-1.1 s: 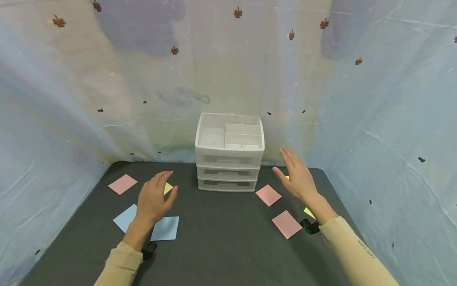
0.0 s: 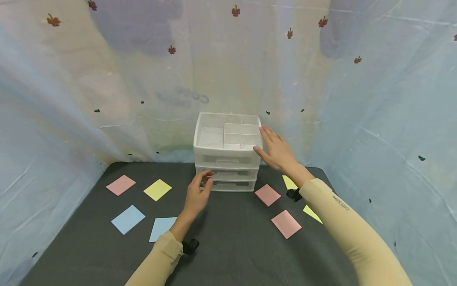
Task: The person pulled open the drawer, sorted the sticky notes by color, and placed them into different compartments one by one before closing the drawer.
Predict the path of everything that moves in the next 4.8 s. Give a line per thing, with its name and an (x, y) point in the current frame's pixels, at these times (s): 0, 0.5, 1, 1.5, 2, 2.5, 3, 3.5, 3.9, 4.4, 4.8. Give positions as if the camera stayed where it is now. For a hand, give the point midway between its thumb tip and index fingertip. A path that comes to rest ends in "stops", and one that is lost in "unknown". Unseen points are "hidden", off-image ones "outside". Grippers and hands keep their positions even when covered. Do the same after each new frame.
left hand: (209, 176) (221, 173) (224, 167) (223, 163) (222, 162) (223, 163) (224, 166) (223, 169) (223, 171) (222, 176) (222, 179)

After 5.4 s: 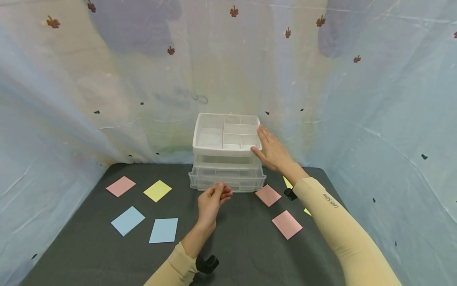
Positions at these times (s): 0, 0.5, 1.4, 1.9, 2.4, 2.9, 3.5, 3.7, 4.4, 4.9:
left hand: (222, 186) (225, 190) (223, 194) (222, 196) (221, 198) (218, 205) (201, 208) (192, 207) (169, 211) (162, 216)

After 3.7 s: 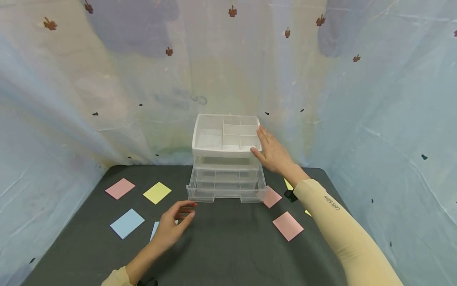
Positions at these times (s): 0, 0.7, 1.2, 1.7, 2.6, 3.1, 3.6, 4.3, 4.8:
blue sticky note pad: (155, 230) (155, 230) (155, 230) (155, 230) (167, 230) stops
left hand: (191, 209) (169, 213) (162, 218) (163, 223) (163, 227) (163, 228) (163, 228) (161, 223) (161, 222)

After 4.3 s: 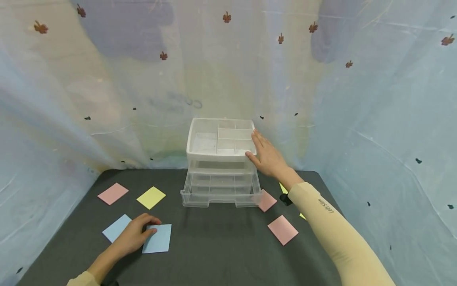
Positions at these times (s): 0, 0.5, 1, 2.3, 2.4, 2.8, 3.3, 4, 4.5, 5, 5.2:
blue sticky note pad: (158, 238) (158, 239) (161, 236) (163, 193) (163, 190) (165, 179) (180, 171) (213, 171) (233, 175) (244, 182) (245, 183)
left hand: (155, 228) (154, 228) (157, 225) (152, 184) (152, 181) (153, 171) (169, 163) (205, 163) (228, 166) (241, 171) (243, 174)

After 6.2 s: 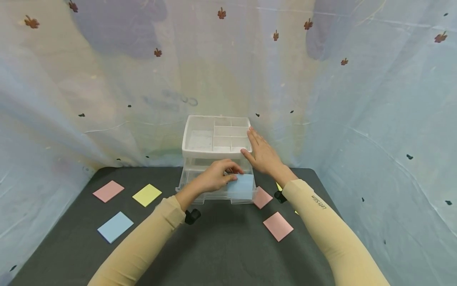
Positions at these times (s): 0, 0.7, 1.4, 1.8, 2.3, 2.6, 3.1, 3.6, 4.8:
left hand: (238, 177) (235, 179) (233, 184) (233, 184) (233, 176) (227, 171) (204, 164) (172, 168) (113, 208)

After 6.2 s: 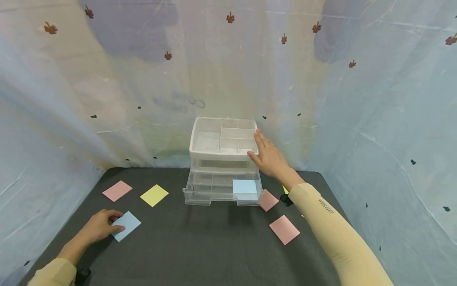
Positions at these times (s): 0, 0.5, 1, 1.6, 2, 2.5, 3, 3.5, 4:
blue sticky note pad: (126, 226) (125, 226) (127, 225) (127, 225) (130, 218) (142, 198) (155, 180) (165, 169) (180, 163)
left hand: (119, 224) (118, 222) (117, 216) (121, 214) (124, 206) (132, 188) (144, 170) (155, 159) (171, 153)

